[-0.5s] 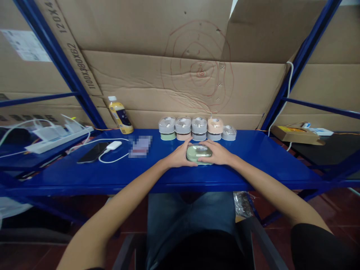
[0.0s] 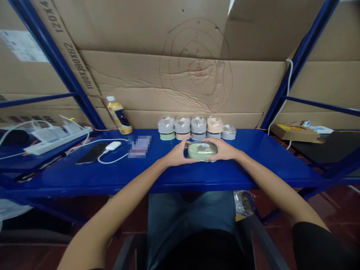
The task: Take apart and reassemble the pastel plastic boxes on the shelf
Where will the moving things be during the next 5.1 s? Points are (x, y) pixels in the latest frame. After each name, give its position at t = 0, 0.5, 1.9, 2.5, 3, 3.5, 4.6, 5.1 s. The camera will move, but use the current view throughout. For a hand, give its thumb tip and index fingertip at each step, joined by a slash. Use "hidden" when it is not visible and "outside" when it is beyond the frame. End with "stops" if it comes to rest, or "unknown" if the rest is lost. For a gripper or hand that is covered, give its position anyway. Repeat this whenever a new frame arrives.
green plastic box: (202, 153) (231, 124) (226, 126) (226, 125) (236, 117) (199, 150) (197, 151) (186, 142)
clear lid of green box: (202, 148) (231, 121) (226, 121) (226, 121) (237, 115) (198, 143) (218, 141) (216, 145)
left hand: (197, 162)/(193, 136) (194, 152)/(191, 136) (164, 123)/(158, 123) (163, 124)/(152, 120) (170, 125)/(165, 119) (190, 155)/(194, 136) (192, 154)/(194, 150) (183, 147)/(182, 145)
right hand: (206, 161)/(200, 142) (226, 125)/(238, 121) (233, 121)/(231, 120) (221, 128)/(232, 119) (231, 119)/(242, 114) (208, 155)/(198, 138) (211, 141)/(213, 139) (216, 154)/(213, 142)

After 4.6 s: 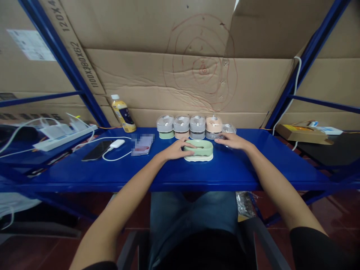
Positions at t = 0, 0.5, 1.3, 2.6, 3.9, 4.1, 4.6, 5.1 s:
green plastic box: (199, 150) (188, 141) (200, 152) (198, 154) (251, 136) (241, 132) stops
clear lid of green box: (220, 140) (219, 145) (200, 146) (198, 148) (252, 132) (241, 127) stops
gray plastic box: (228, 130) (228, 130) (228, 130) (228, 130) (228, 130) (228, 130) (227, 134) (213, 152)
clear lid of gray box: (228, 127) (228, 127) (228, 127) (228, 127) (228, 127) (228, 127) (228, 130) (213, 147)
left hand: (195, 153)/(196, 149) (185, 146)/(185, 145) (197, 164)/(197, 137) (193, 142)/(193, 143) (191, 143)/(192, 147) (191, 144)/(192, 147) (192, 144)/(192, 147) (197, 159)/(196, 135)
right hand: (214, 141)/(215, 139) (219, 154)/(216, 141) (201, 159)/(197, 139) (194, 159)/(195, 141) (252, 128)/(261, 129) (245, 126)/(252, 129) (221, 142)/(224, 133) (210, 157)/(209, 139)

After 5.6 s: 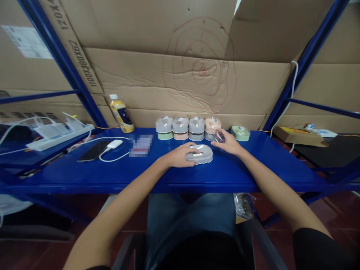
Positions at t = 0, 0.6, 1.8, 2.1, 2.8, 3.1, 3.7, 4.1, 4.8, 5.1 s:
gray plastic box: (200, 154) (196, 147) (203, 155) (204, 155) (206, 156) (232, 157) (226, 135) stops
clear lid of gray box: (217, 136) (220, 131) (203, 150) (204, 150) (206, 152) (232, 153) (225, 130) stops
peach plastic box: (213, 125) (213, 125) (213, 125) (213, 125) (213, 125) (213, 125) (213, 125) (211, 126) (199, 154) (198, 153)
clear lid of peach box: (213, 121) (213, 121) (213, 121) (213, 121) (213, 121) (213, 121) (213, 121) (212, 122) (199, 149) (198, 149)
left hand: (196, 165)/(201, 155) (194, 155)/(195, 149) (201, 168)/(198, 137) (201, 168)/(198, 137) (201, 167)/(198, 138) (199, 158)/(199, 142) (198, 159)/(198, 145) (198, 159)/(198, 146) (195, 161)/(194, 137) (198, 166)/(198, 140)
right hand: (211, 144)/(214, 131) (214, 137)/(218, 127) (205, 165)/(195, 144) (205, 165)/(194, 145) (205, 166)/(199, 146) (237, 175)/(230, 147) (222, 140)/(228, 130) (207, 129)/(218, 120) (209, 159)/(198, 143) (201, 165)/(194, 141)

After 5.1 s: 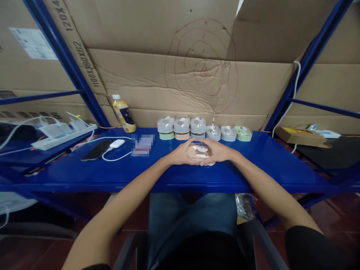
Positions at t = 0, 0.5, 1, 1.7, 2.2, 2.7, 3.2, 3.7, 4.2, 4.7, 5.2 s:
peach plastic box: (199, 153) (201, 153) (198, 142) (200, 151) (200, 152) (201, 153) (254, 131) (243, 126) (245, 128) stops
clear lid of peach box: (200, 149) (222, 130) (223, 132) (201, 147) (200, 147) (201, 148) (255, 128) (243, 123) stops
gray plastic box: (213, 134) (213, 134) (213, 134) (213, 134) (213, 134) (213, 134) (213, 134) (213, 134) (213, 134) (214, 151) (204, 153)
clear lid of gray box: (213, 130) (213, 130) (213, 130) (213, 130) (213, 130) (213, 130) (213, 130) (213, 130) (212, 130) (210, 145) (219, 134)
left hand: (199, 165)/(200, 140) (199, 158)/(200, 154) (194, 147)/(194, 146) (201, 162)/(197, 136) (200, 161)/(196, 139) (197, 165)/(196, 140) (196, 159)/(195, 142) (196, 158)/(194, 142) (196, 158)/(195, 143) (198, 164)/(195, 138) (198, 161)/(201, 153)
right hand: (202, 165)/(195, 141) (217, 134)/(217, 125) (219, 128)/(216, 127) (200, 162)/(195, 141) (200, 162)/(193, 141) (203, 165)/(196, 142) (251, 135)/(259, 127) (235, 126)/(248, 123) (206, 142)/(208, 129) (202, 154)/(208, 140) (213, 140)/(215, 129)

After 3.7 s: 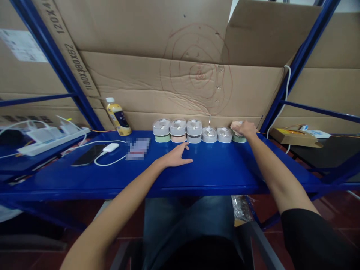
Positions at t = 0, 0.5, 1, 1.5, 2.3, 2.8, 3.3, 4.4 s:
gray plastic box: (209, 137) (208, 136) (210, 154) (199, 156) (199, 157) (200, 156) (201, 158) (210, 137)
clear lid of gray box: (209, 131) (208, 132) (206, 148) (215, 137) (217, 134) (200, 151) (201, 152) (209, 132)
left hand: (193, 161)/(191, 145) (193, 161)/(191, 145) (195, 166)/(192, 141) (195, 163)/(197, 156) (194, 165)/(196, 158) (195, 168)/(194, 137) (196, 169)/(197, 138) (192, 155)/(191, 143)
right hand: (231, 128)/(243, 125) (203, 144)/(204, 131) (198, 157)/(204, 142) (209, 143)/(211, 131) (210, 140)/(212, 127) (199, 164)/(192, 144) (198, 167)/(190, 147) (206, 142)/(212, 132)

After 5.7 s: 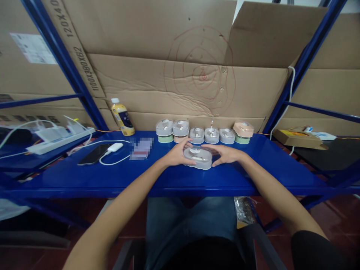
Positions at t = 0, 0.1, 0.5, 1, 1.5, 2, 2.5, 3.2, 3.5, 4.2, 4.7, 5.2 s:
gray plastic box: (199, 158) (200, 158) (200, 156) (194, 138) (201, 156) (201, 156) (201, 157) (201, 156) (201, 155) (225, 129) stops
clear lid of gray box: (198, 152) (200, 152) (203, 148) (219, 132) (213, 139) (201, 152) (201, 152) (201, 151) (201, 151) (225, 124) stops
gray plastic box: (196, 136) (196, 136) (196, 136) (196, 136) (196, 136) (196, 136) (196, 136) (196, 136) (196, 136) (196, 136) (193, 136) (199, 153)
left hand: (196, 165)/(194, 140) (199, 167)/(195, 141) (199, 168)/(197, 139) (190, 144)/(191, 144) (200, 166)/(200, 148) (201, 167)/(196, 140) (200, 167)/(196, 143) (199, 167)/(196, 141) (198, 167)/(196, 142) (193, 150)/(191, 140) (192, 150)/(190, 140) (193, 148)/(189, 135)
right hand: (212, 168)/(199, 146) (213, 170)/(201, 146) (205, 159)/(199, 141) (220, 133)/(216, 130) (209, 150)/(207, 133) (201, 166)/(194, 146) (203, 165)/(196, 146) (202, 164)/(195, 146) (203, 166)/(195, 146) (219, 129)/(229, 123) (197, 141)/(199, 127) (190, 153)/(200, 140)

